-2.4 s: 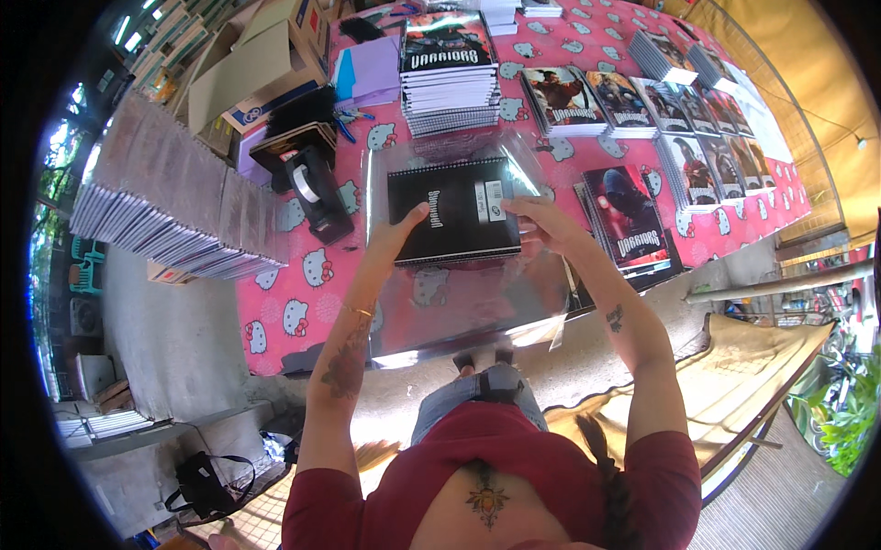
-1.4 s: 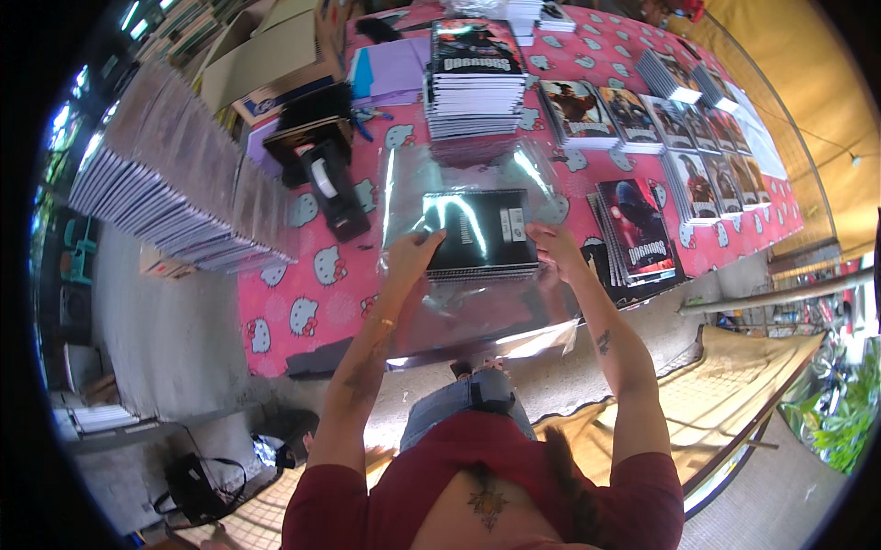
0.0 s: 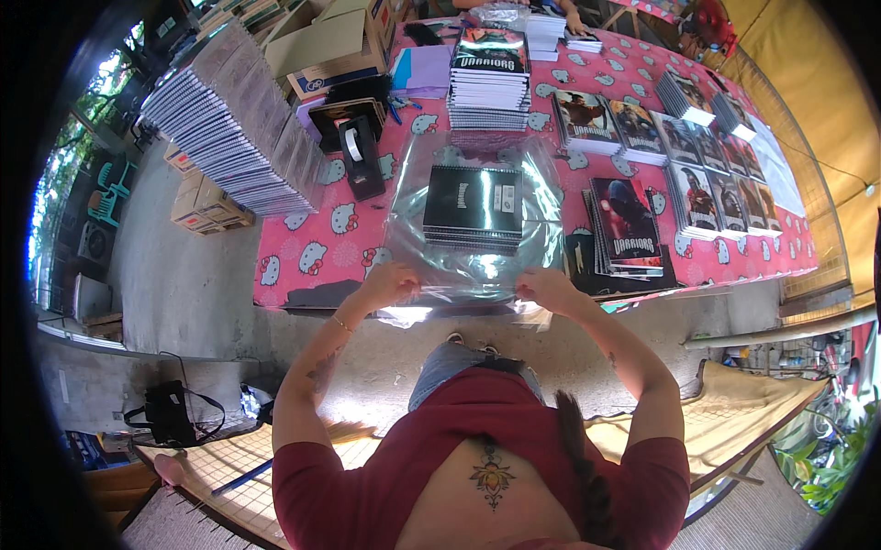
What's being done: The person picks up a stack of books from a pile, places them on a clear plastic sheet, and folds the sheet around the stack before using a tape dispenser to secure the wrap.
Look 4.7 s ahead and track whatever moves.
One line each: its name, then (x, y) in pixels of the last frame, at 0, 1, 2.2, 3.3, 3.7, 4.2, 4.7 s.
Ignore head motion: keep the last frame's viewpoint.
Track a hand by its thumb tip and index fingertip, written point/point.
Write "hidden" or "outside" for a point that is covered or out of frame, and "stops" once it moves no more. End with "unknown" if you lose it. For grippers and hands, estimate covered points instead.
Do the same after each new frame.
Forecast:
clear plastic sheet: (475, 234) (475, 201) stops
left hand: (415, 284)/(414, 281) (418, 165)/(417, 163) (487, 155)/(485, 148) (476, 216)/(480, 204) (476, 213)/(481, 202) (470, 211)/(470, 200) (418, 174)/(424, 193)
right hand: (518, 290)/(519, 284) (452, 263)/(457, 228) (459, 264)/(458, 229) (463, 255)/(466, 227) (504, 181)/(507, 169) (489, 216)/(488, 201) (491, 213)/(488, 200)

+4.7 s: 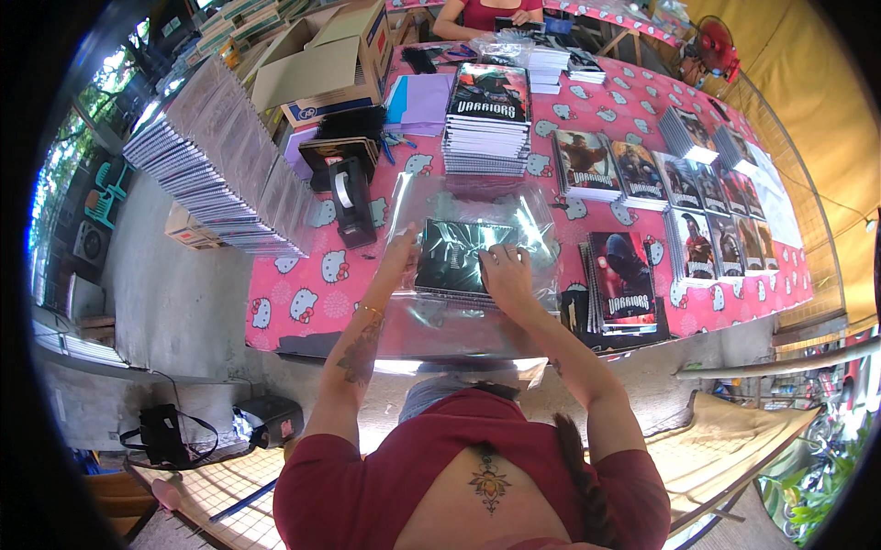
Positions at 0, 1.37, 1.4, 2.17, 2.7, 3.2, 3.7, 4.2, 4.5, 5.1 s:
left hand: (411, 223)/(417, 240) (475, 268)/(481, 254) (475, 269)/(482, 254) (475, 262)/(487, 241) (419, 240)/(406, 237) (413, 228)/(418, 241) (474, 255)/(480, 242) (476, 277)/(480, 266) (469, 290)/(472, 272) (343, 226)/(349, 229)
right hand: (486, 268)/(483, 254) (553, 242)/(558, 224) (564, 234)/(567, 218) (468, 302)/(477, 276) (488, 274)/(483, 253) (485, 274)/(479, 257) (464, 308)/(468, 288) (459, 305)/(483, 266) (482, 306)/(491, 270) (484, 306)/(491, 273)

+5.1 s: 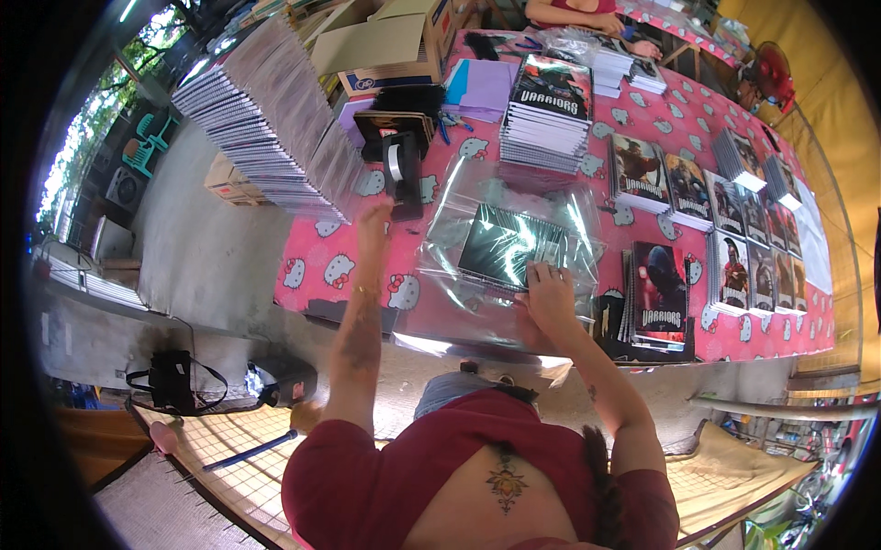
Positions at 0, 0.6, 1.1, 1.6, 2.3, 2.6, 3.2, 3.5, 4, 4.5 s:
stack of spiral notebooks: (512, 249) (512, 249) (512, 249) (518, 245) (513, 245) (512, 246) (512, 233) (522, 231) stops
clear plastic sheet: (512, 246) (511, 246) (509, 247) (518, 239) (514, 235) (513, 240) (514, 219) (524, 216) stops
left hand: (388, 200)/(393, 203) (520, 255)/(503, 258) (525, 307)/(523, 288) (459, 217)/(463, 191) (395, 193)/(397, 195) (395, 217)/(392, 213) (479, 186)/(485, 180) (516, 192)/(522, 186) (533, 206)/(540, 198) (544, 190)/(528, 125)
right hand: (519, 297)/(531, 265) (515, 299)/(529, 267) (524, 228)/(529, 216) (587, 191)/(579, 194) (476, 222)/(485, 192) (473, 218)/(482, 182) (507, 173)/(512, 156) (559, 148)/(572, 106) (546, 268)/(527, 229) (547, 239)/(540, 201)

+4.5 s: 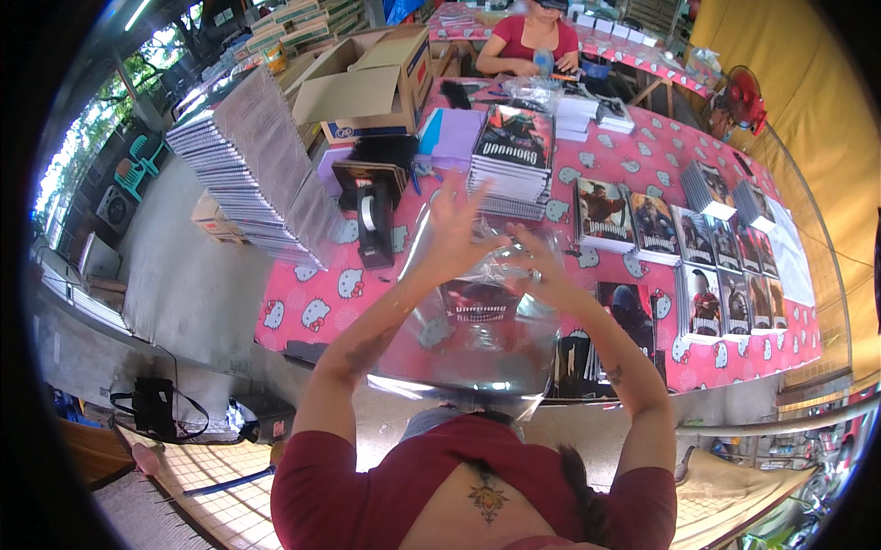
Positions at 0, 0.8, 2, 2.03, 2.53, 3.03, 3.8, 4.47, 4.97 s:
stack of spiral notebooks: (485, 282) (484, 277) (483, 285) (482, 285) (482, 281) (480, 283) (476, 280) (487, 278) (502, 279)
clear plastic sheet: (486, 271) (485, 262) (483, 272) (483, 272) (483, 267) (479, 270) (477, 270) (490, 267) (504, 269)
left hand: (503, 240)/(487, 179) (472, 238)/(473, 224) (466, 276)/(471, 259) (468, 274)/(472, 256) (476, 250)/(476, 242) (371, 237)/(367, 240) (392, 229)/(390, 228) (490, 253)/(487, 230) (482, 289)/(468, 247)
right hand: (508, 286)/(501, 250) (488, 227)/(488, 220) (499, 276)/(495, 263) (498, 274)/(495, 260) (496, 259)/(495, 236) (497, 254)/(497, 237) (499, 254)/(499, 234) (500, 254)/(508, 223) (510, 313)/(486, 306)

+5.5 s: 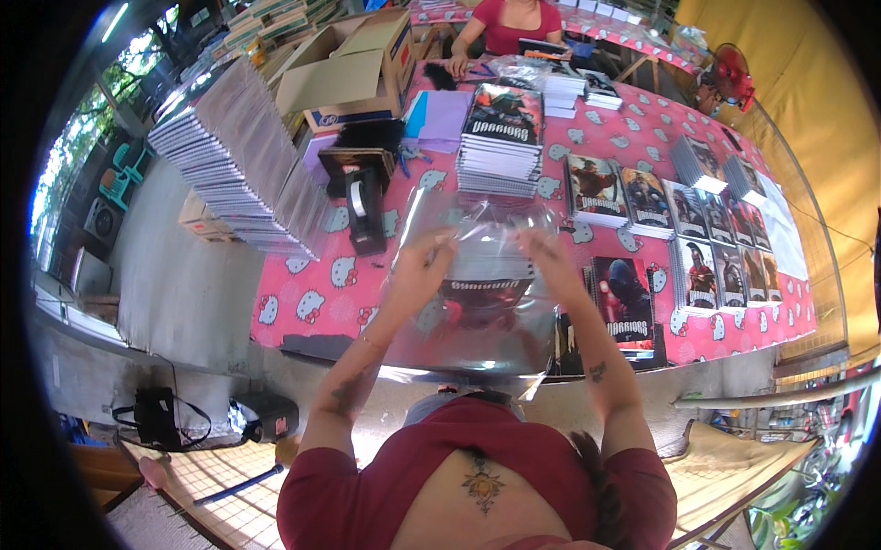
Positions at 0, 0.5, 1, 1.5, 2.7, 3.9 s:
stack of spiral notebooks: (487, 272) (470, 273) (460, 275) (483, 276) stops
clear plastic sheet: (487, 256) (470, 265) (458, 265) (484, 265) stops
left hand: (452, 252)/(446, 227) (362, 238)/(364, 237) (416, 238)/(423, 223) (465, 241)/(474, 237) (470, 248)/(480, 222) (433, 215)/(431, 213)
right hand: (519, 249)/(515, 234) (456, 260)/(456, 236) (429, 265)/(434, 233) (515, 301)/(517, 263) (492, 246)/(485, 200) (493, 253)/(493, 234)

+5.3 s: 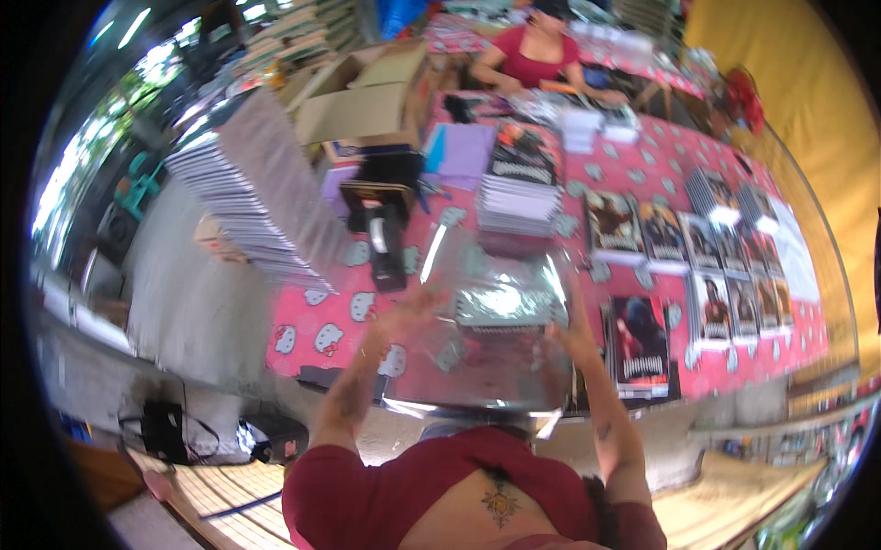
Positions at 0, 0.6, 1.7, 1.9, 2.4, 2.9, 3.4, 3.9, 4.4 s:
stack of spiral notebooks: (509, 308) (217, 71) (212, 99) (212, 99) hidden hidden hidden hidden hidden
clear plastic sheet: (509, 302) (227, 76) (218, 99) (218, 99) hidden hidden hidden hidden hidden
stack of spiral notebooks: (639, 345) (639, 345) (649, 351) (656, 347) (340, 326) (309, 319) (312, 321) (292, 318) (309, 319)
left hand: (457, 318)/(467, 280) (185, 86)/(155, 112) (616, 369)/(621, 339) (585, 381)/(622, 371) (367, 343)/(346, 309) (329, 337)/(305, 302) (329, 335)/(313, 300) (367, 331)/(334, 280) (314, 328)/(271, 298)
right hand: (535, 322)/(559, 275) (653, 290)/(676, 266) (668, 358)/(666, 349) (677, 360)/(669, 342) (398, 320)/(405, 264) (344, 328)/(356, 275) (341, 329)/(354, 289) stops

